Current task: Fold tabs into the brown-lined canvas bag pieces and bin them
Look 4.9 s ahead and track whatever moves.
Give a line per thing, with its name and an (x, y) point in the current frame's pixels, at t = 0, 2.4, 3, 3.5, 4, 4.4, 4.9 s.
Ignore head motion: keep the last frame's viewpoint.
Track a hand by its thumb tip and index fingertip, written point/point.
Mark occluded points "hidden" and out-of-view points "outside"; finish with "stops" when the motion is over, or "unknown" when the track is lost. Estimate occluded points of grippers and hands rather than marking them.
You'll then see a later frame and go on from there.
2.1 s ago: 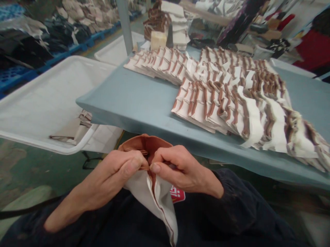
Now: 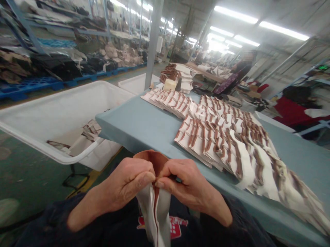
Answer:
brown-lined cream canvas bag piece: (154, 199) (114, 150) (87, 127) hidden hidden hidden hidden
brown-lined cream canvas bag piece: (183, 140) (183, 140) (183, 140) (183, 140) (182, 138) (191, 137) (170, 140)
flat cream canvas pieces with brown edges: (187, 126) (187, 126) (187, 126) (187, 126) (187, 126) (191, 119) (168, 123)
left hand: (153, 175)/(142, 192) (60, 103)/(68, 115) unknown
right hand: (150, 182)/(160, 188) (176, 145)/(175, 151) (174, 148)/(174, 151) (180, 146)/(179, 149) (189, 152)/(186, 155) (193, 152)/(189, 152) (189, 150)/(190, 152)

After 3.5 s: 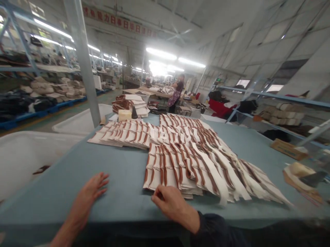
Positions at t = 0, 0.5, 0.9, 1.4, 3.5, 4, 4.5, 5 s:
brown-lined cream canvas bag piece: (153, 179) (153, 179) (161, 178) (136, 199) outside outside outside outside
flat cream canvas pieces with brown edges: (155, 158) (155, 158) (155, 153) (130, 171) (135, 196) stops
left hand: (100, 177)/(104, 176) (152, 166)/(149, 170) (159, 164)/(155, 170) (125, 190)/(119, 196) unknown
right hand: (153, 197)/(154, 200) (167, 193)/(165, 199) (171, 191)/(167, 193) (167, 191)/(168, 193) outside outside outside outside

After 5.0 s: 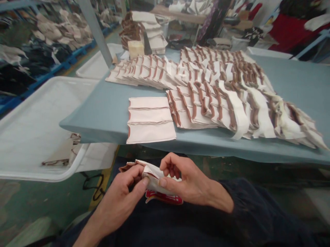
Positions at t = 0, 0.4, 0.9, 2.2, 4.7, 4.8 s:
brown-lined cream canvas bag piece: (152, 178) (148, 179) (149, 177) (142, 188) hidden hidden
left hand: (149, 176)/(150, 186) (151, 181)/(153, 192) (154, 176)/(148, 187) (139, 166)/(139, 184) unknown
right hand: (151, 184)/(160, 176) (144, 185)/(158, 180) (151, 176)/(157, 177) (142, 186)/(155, 194) (157, 56)/(160, 57) (151, 54)/(153, 59)

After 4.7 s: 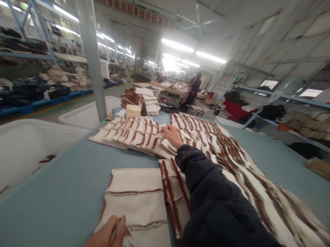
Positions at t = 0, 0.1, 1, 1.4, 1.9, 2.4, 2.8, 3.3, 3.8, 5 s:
right hand: (157, 128)/(160, 127) (153, 131)/(154, 133) unknown

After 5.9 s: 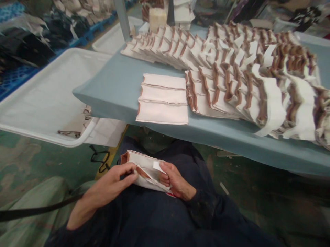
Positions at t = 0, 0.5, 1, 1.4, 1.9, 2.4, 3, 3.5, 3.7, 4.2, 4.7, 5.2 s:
brown-lined cream canvas bag piece: (145, 172) (150, 164) (150, 164) (149, 164) (148, 161) (150, 166) (148, 177) (149, 176) (149, 179) (146, 185) (147, 181) (156, 177)
white fabric strip: (159, 167) (164, 174) (159, 154) (158, 153) (157, 152) (157, 165) (161, 188) (161, 190) (163, 196) (161, 208) (159, 218) (162, 215)
left hand: (142, 173)/(145, 180) (151, 153)/(153, 160) (153, 155)/(158, 155) (160, 158)/(158, 158) (158, 149)/(154, 158) (151, 153)/(151, 160) (152, 167)/(150, 180) (155, 170)/(155, 184) (154, 173)/(155, 184) (160, 171)/(150, 186) (151, 172)/(155, 187) (150, 168)/(155, 180)
right hand: (159, 163)/(161, 171) (161, 162)/(169, 172) (164, 150)/(165, 161) (163, 150)/(164, 160) (162, 149)/(161, 157) (154, 156)/(159, 160) (145, 167)/(158, 167) (156, 162)/(153, 168) (158, 161)/(153, 169) (153, 153)/(147, 144) (134, 209)/(157, 171) (142, 193)/(170, 181)

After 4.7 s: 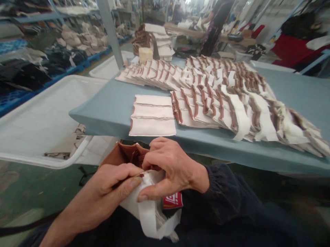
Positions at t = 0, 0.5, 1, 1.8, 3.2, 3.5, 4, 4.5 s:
brown-lined cream canvas bag piece: (138, 185) (145, 182) (145, 188) (147, 182) (147, 190) (148, 189) stops
white fabric strip: (148, 216) (151, 214) (147, 209) (158, 210) (161, 227) (159, 215) (160, 215) (158, 225)
left hand: (141, 176)/(145, 191) (140, 174)/(145, 184) (138, 175)/(143, 183) (140, 164)/(144, 187) (148, 192)/(147, 209) (144, 184)/(146, 198) (155, 180)/(142, 197) (152, 190)/(138, 203)
right hand: (126, 209)/(147, 177) (133, 196)/(158, 184) (137, 176)/(161, 181) (157, 182)/(162, 185) (147, 198)/(168, 205) (149, 191)/(157, 192) (151, 184)/(161, 187) (159, 198)/(164, 205)

